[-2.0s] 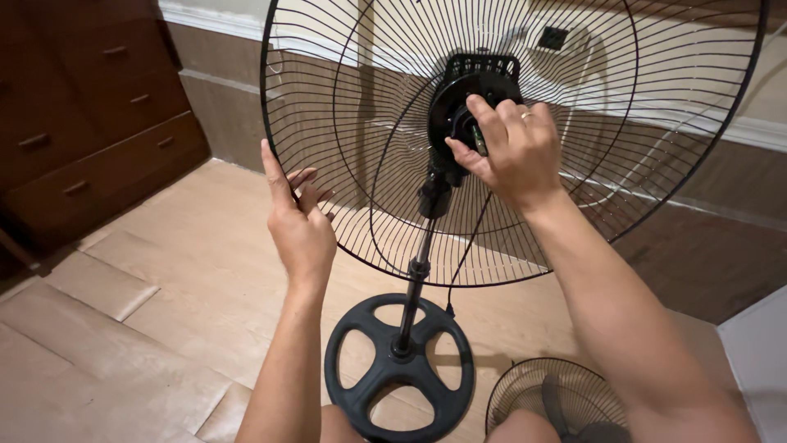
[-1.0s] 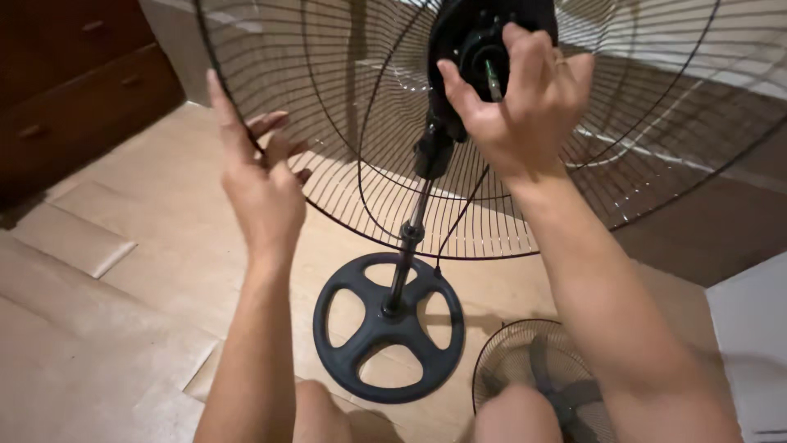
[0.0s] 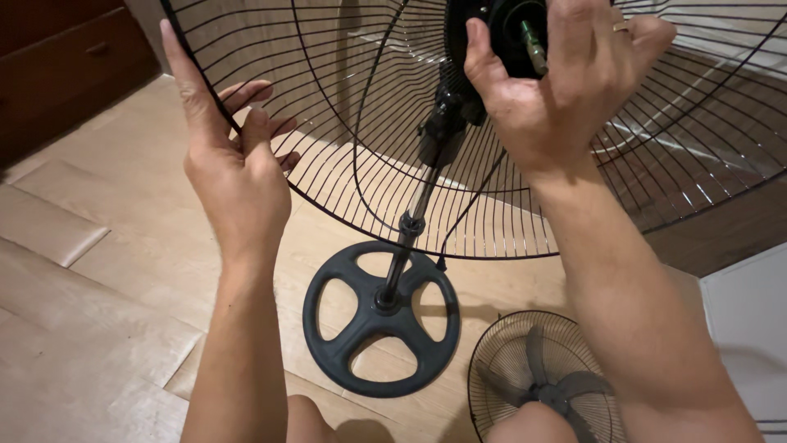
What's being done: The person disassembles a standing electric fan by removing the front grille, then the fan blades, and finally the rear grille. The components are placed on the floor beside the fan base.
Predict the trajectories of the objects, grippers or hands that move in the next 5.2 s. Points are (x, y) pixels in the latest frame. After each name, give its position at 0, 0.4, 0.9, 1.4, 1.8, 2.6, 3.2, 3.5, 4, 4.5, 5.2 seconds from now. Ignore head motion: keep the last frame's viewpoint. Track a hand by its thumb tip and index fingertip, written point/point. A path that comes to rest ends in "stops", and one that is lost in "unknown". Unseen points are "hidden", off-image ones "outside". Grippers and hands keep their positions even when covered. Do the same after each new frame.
black plastic grille lock nut: (524, 27) (528, 32) (525, 37) (519, 41) (522, 45) (512, 37) (501, 32) (504, 31) (502, 26) (510, 39) (509, 35)
left hand: (255, 121)/(168, 52) (257, 118)/(170, 50) (257, 116)/(163, 31) (255, 120)/(162, 42) (256, 121)/(159, 42) (251, 128)/(165, 46) (245, 132)/(152, 53) (247, 125)/(158, 47) stops
right hand: (475, 26)/outside (490, 34)/outside (483, 63)/outside (483, 67)/outside (479, 87)/outside (467, 61)/outside (450, 19)/outside (476, 58)/outside (460, 26)/outside (431, 58)/outside (447, 54)/outside

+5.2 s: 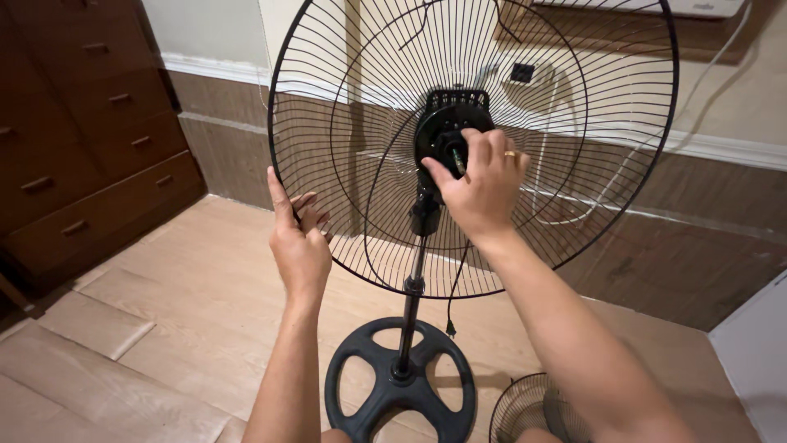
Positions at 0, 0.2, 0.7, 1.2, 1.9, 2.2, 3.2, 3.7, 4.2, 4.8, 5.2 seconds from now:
right hand: (422, 163)/(464, 131) (435, 167)/(451, 133) (423, 163)/(469, 134) (428, 168)/(471, 138) (427, 161)/(458, 132) (428, 173)/(467, 129) (446, 175)/(459, 142) (433, 173)/(444, 136) (431, 175)/(445, 135) (425, 177)/(466, 127) (439, 173)/(451, 134)

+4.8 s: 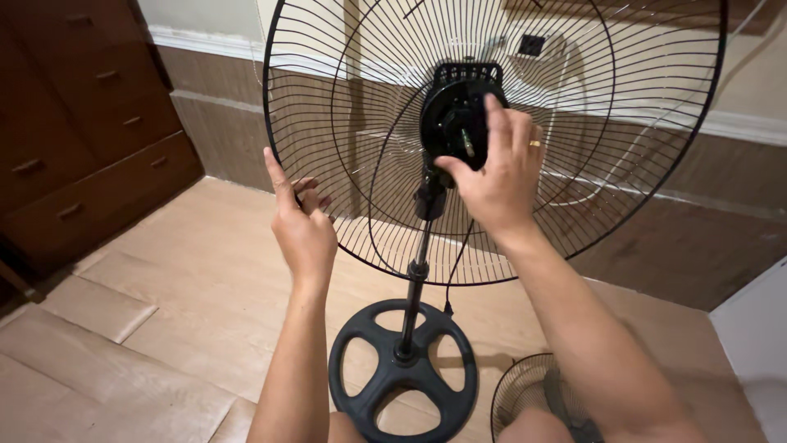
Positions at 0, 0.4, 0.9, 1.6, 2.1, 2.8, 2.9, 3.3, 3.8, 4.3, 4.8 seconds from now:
right hand: (438, 158)/(485, 105) (453, 154)/(468, 112) (449, 156)/(464, 110) (449, 153)/(490, 109) (435, 158)/(483, 112) (447, 154)/(471, 114) (449, 158)/(467, 114) (448, 152)/(457, 114) (438, 153)/(473, 115) (444, 155)/(465, 112) (442, 153)/(480, 117)

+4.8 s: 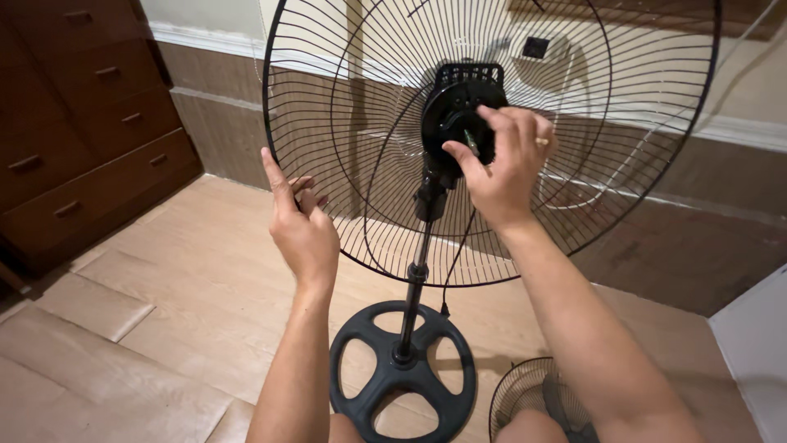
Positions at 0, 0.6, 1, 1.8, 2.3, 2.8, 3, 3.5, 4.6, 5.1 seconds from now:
black wire rear fan grille: (465, 123) (466, 120) (465, 119) (465, 123) (459, 123) (462, 125) (461, 122) (462, 124) (452, 120) (436, 254)
black plastic grille lock nut: (469, 135) (469, 134) (469, 134) (472, 140) (467, 140) (471, 142) (468, 140) (471, 147) (656, 261) outside
left hand: (304, 196)/(263, 148) (304, 199)/(262, 147) (301, 196)/(259, 148) (301, 195)/(256, 149) (297, 194)/(253, 148) (299, 194)/(255, 148) (298, 193)/(255, 147) (299, 192)/(258, 147) (297, 206)/(258, 169) unknown
right hand: (442, 147)/(480, 110) (442, 155)/(466, 110) (451, 152)/(465, 111) (426, 152)/(477, 101) (432, 150)/(464, 109) (430, 151)/(473, 106) (439, 152)/(472, 100) (439, 153)/(456, 125) (674, 242)/(683, 242) outside

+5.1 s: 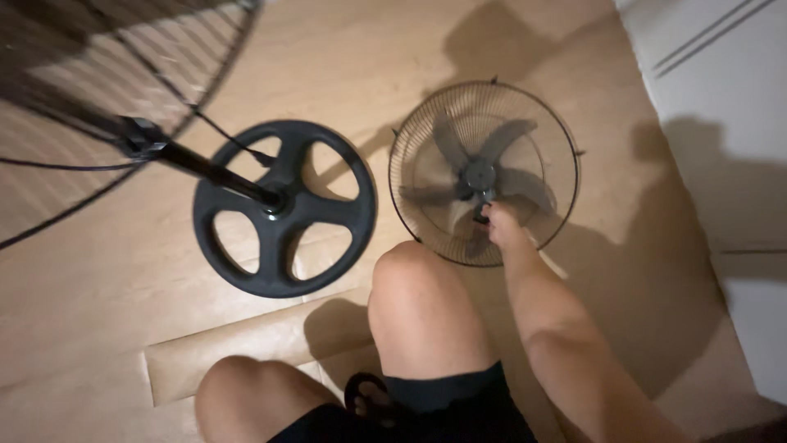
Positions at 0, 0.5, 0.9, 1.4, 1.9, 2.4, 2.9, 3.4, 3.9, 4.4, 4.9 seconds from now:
black wire rear fan grille: (86, 80) (86, 80) (86, 80) (86, 80) (86, 80) outside outside (528, 59) (449, 164) (424, 171) (391, 156)
right hand: (481, 203)/(480, 197) (477, 210)/(475, 204) (477, 218)/(475, 206) (496, 131)/(478, 140) unknown

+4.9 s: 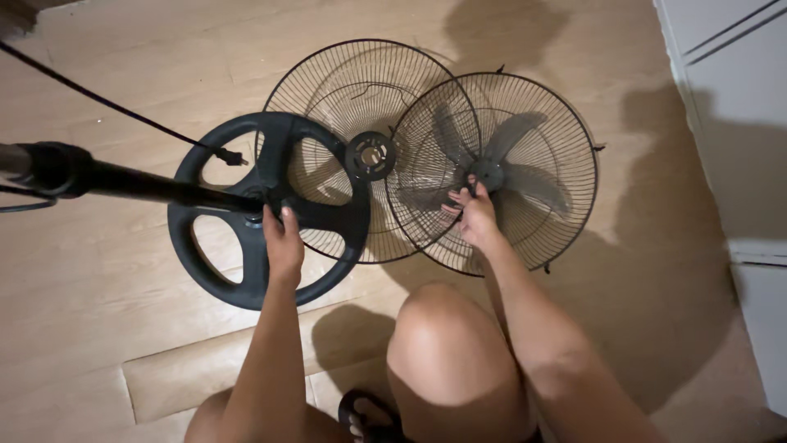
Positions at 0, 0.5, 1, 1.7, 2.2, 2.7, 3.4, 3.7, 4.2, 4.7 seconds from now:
black wire rear fan grille: (370, 155) (343, 103) (343, 103) (343, 103) (343, 103) (343, 103) (343, 103) (343, 103) (308, 202) (341, 136)
left hand: (286, 209)/(268, 205) (309, 250)/(264, 213) (384, 418)/(205, 169) unknown
right hand: (460, 185)/(465, 173) (517, 178)/(553, 150) outside unknown

